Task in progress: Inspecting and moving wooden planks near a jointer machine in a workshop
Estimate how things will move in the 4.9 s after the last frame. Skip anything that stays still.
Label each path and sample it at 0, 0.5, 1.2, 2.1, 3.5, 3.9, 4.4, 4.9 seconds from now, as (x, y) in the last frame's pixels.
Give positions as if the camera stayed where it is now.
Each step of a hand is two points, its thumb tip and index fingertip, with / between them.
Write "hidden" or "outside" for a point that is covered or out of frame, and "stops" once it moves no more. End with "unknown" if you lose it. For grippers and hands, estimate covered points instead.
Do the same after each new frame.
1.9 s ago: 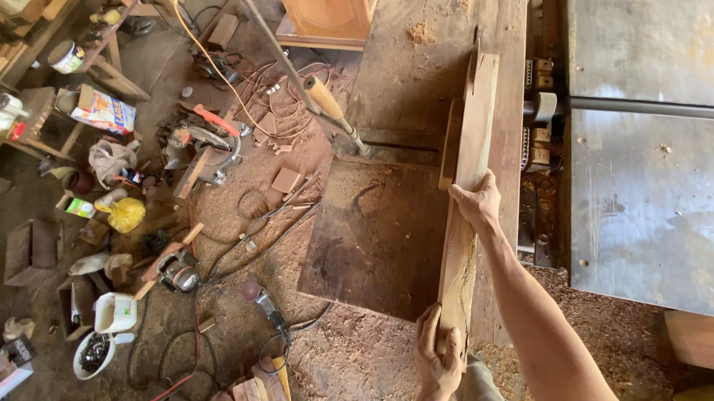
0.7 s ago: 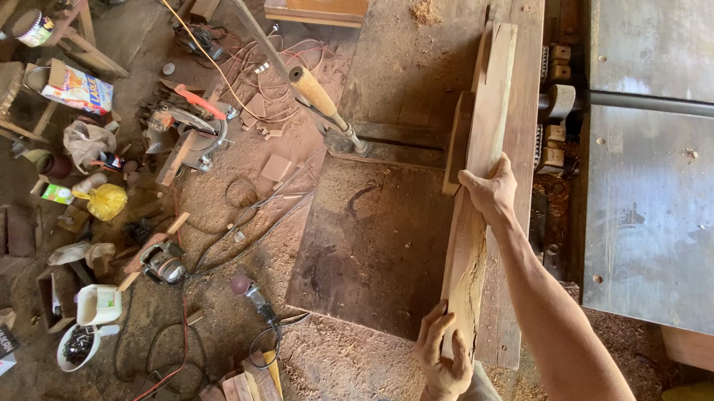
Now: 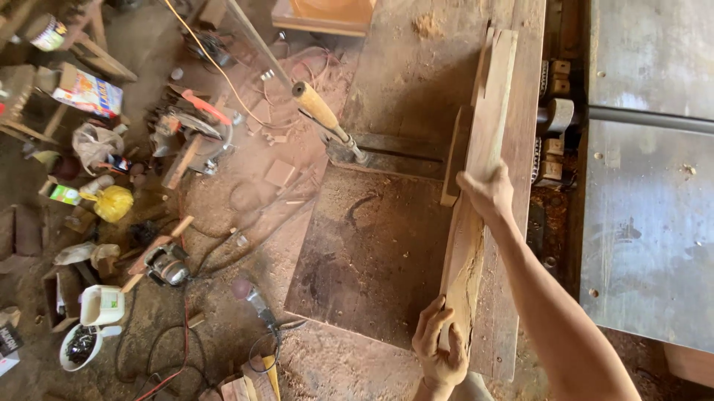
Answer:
thick wooden plank with cracked edge: (474, 198) (483, 182) (485, 172) (484, 161) (489, 137) (491, 130) (493, 119) (494, 110)
left hand: (452, 321)/(452, 308) (452, 312)/(457, 301) (457, 298)/(461, 290) (458, 285)/(462, 276) (463, 261)/(467, 258) (464, 255)/(467, 253) (465, 246)/(469, 246) (467, 236)/(473, 237)
right hand: (462, 178)/(486, 169) (454, 235)/(494, 203) (458, 219)/(491, 188) (459, 208)/(500, 176) (458, 192)/(502, 159) (458, 186)/(502, 153) (461, 179)/(504, 146) (463, 170)/(506, 138)

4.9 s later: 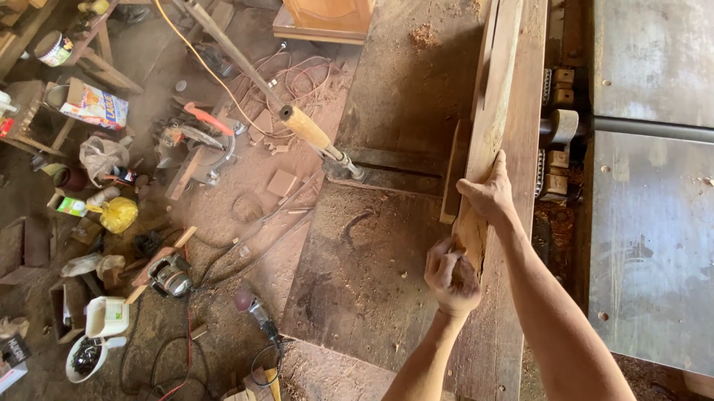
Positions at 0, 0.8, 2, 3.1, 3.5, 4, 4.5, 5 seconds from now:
thick wooden plank with cracked edge: (488, 125) (485, 126) (488, 107) (496, 87) (493, 100) (487, 109) (491, 98) (493, 92)
left hand: (461, 256)/(468, 256) (463, 241)/(467, 239) (466, 219)/(468, 214) (466, 197)/(471, 192) (462, 188)/(468, 182) (454, 195)/(461, 187) (465, 184)/(463, 180) (467, 177)/(465, 173)
right hand: (458, 185)/(503, 151) (479, 228)/(490, 214) (485, 204)/(491, 198) (484, 186)/(493, 180) (480, 184)/(491, 178) (490, 176)/(496, 171) (492, 168)/(496, 163) (492, 164)/(495, 155)

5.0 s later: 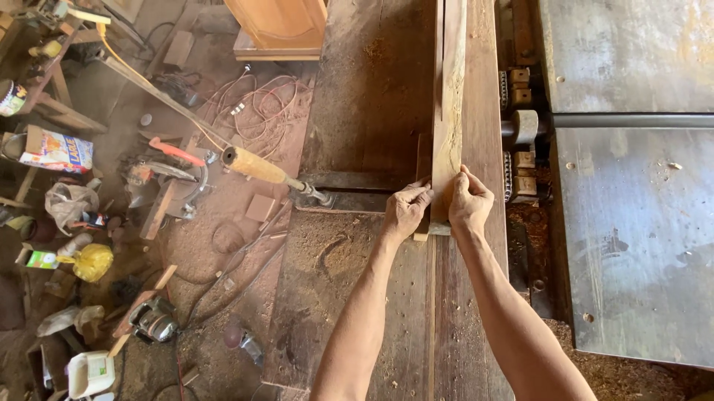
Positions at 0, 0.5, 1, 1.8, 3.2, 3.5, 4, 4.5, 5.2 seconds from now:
thick wooden plank with cracked edge: (450, 102) (450, 95) (450, 91) (451, 87) (451, 75) (451, 73) (451, 68) (451, 64) (453, 51)
left hand: (436, 190)/(434, 186) (437, 183)/(435, 181) (434, 176)/(433, 172) (435, 166)/(434, 160) (435, 146)/(435, 140) (435, 142)/(435, 136) (434, 134)/(435, 129) (433, 130)/(434, 126) (435, 116)/(436, 112)
right hand: (458, 175)/(461, 165) (459, 170)/(462, 157) (459, 162)/(462, 149) (458, 153)/(460, 139) (458, 133)/(459, 120) (458, 129)/(459, 115) (456, 123)/(456, 108) (456, 118)/(455, 103) (459, 103)/(459, 89)

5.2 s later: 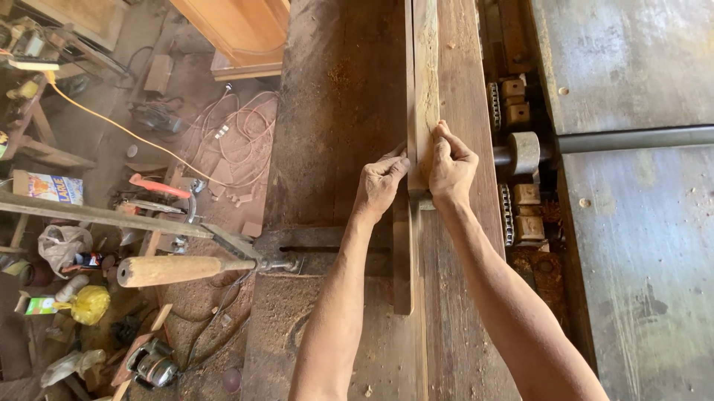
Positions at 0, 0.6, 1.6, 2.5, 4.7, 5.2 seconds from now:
thick wooden plank with cracked edge: (425, 78) (424, 51) outside outside hidden outside
thin reddish-brown wood slice: hidden hidden (424, 390) outside outside outside
left hand: (410, 158)/(413, 151) (404, 151)/(408, 144) outside outside outside outside
right hand: (439, 139)/(437, 122) (434, 126)/(429, 114) outside outside unknown

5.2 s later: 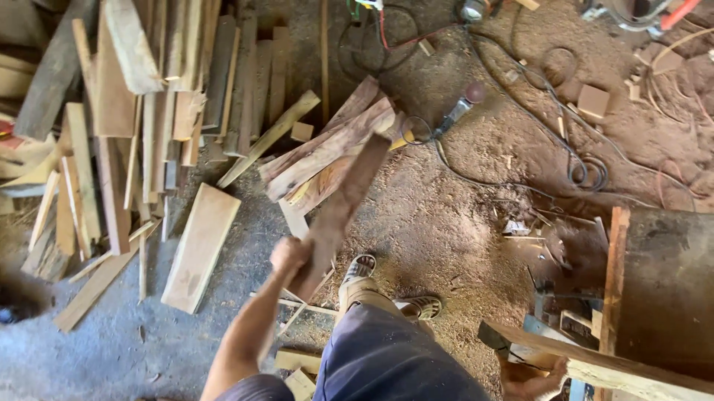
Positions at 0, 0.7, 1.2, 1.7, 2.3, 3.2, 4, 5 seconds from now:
thick wooden plank with cracked edge: (608, 370) outside (617, 382) (610, 392) (700, 399) outside outside outside
thin reddish-brown wood slice: (338, 214) (344, 103) stops
left hand: (310, 236)/(300, 251) (540, 365)/(545, 343) (465, 345)/(515, 322) (453, 353)/(483, 318) (561, 399)/(554, 371) (575, 387)/(557, 355) (599, 393)/(577, 365) (597, 380)/(580, 357)
right hand: (562, 358)/(548, 339) (521, 342)/(512, 336) (552, 349)/(542, 338) (547, 364)/(544, 368) (660, 379)/(684, 397) (696, 384)/outside (700, 382)/outside (708, 378)/outside

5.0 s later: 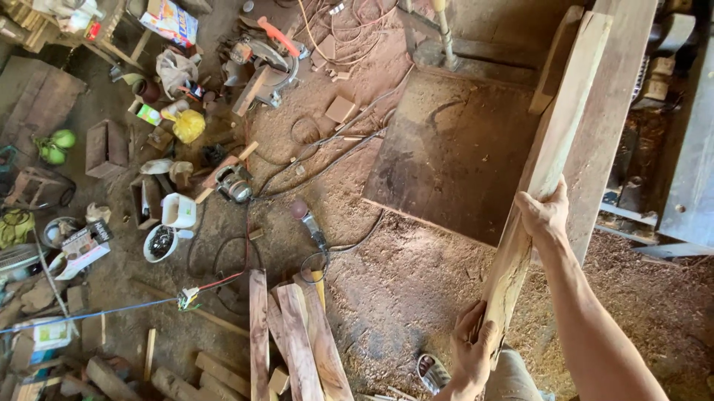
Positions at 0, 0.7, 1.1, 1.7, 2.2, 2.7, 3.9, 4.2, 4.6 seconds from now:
thick wooden plank with cracked edge: (543, 184) (544, 174) (546, 173) (549, 157) (547, 145) (550, 136) (555, 118) (553, 113) (555, 106)
left hand: (492, 322)/(486, 301) (498, 309)/(493, 290) (498, 306)/(493, 286) (488, 296)/(489, 281) (497, 285)/(500, 275) (498, 275)/(502, 264) (499, 255)/(507, 247) (500, 249)/(508, 242) (501, 241)/(509, 235)
right hand: (524, 198)/(544, 172) (526, 186)/(551, 162) (528, 181)/(550, 159) (528, 169)/(548, 146) (533, 170)/(574, 144) (538, 162)/(569, 136) (545, 143)/(569, 121) (547, 138)/(559, 123) (548, 130)/(560, 115)

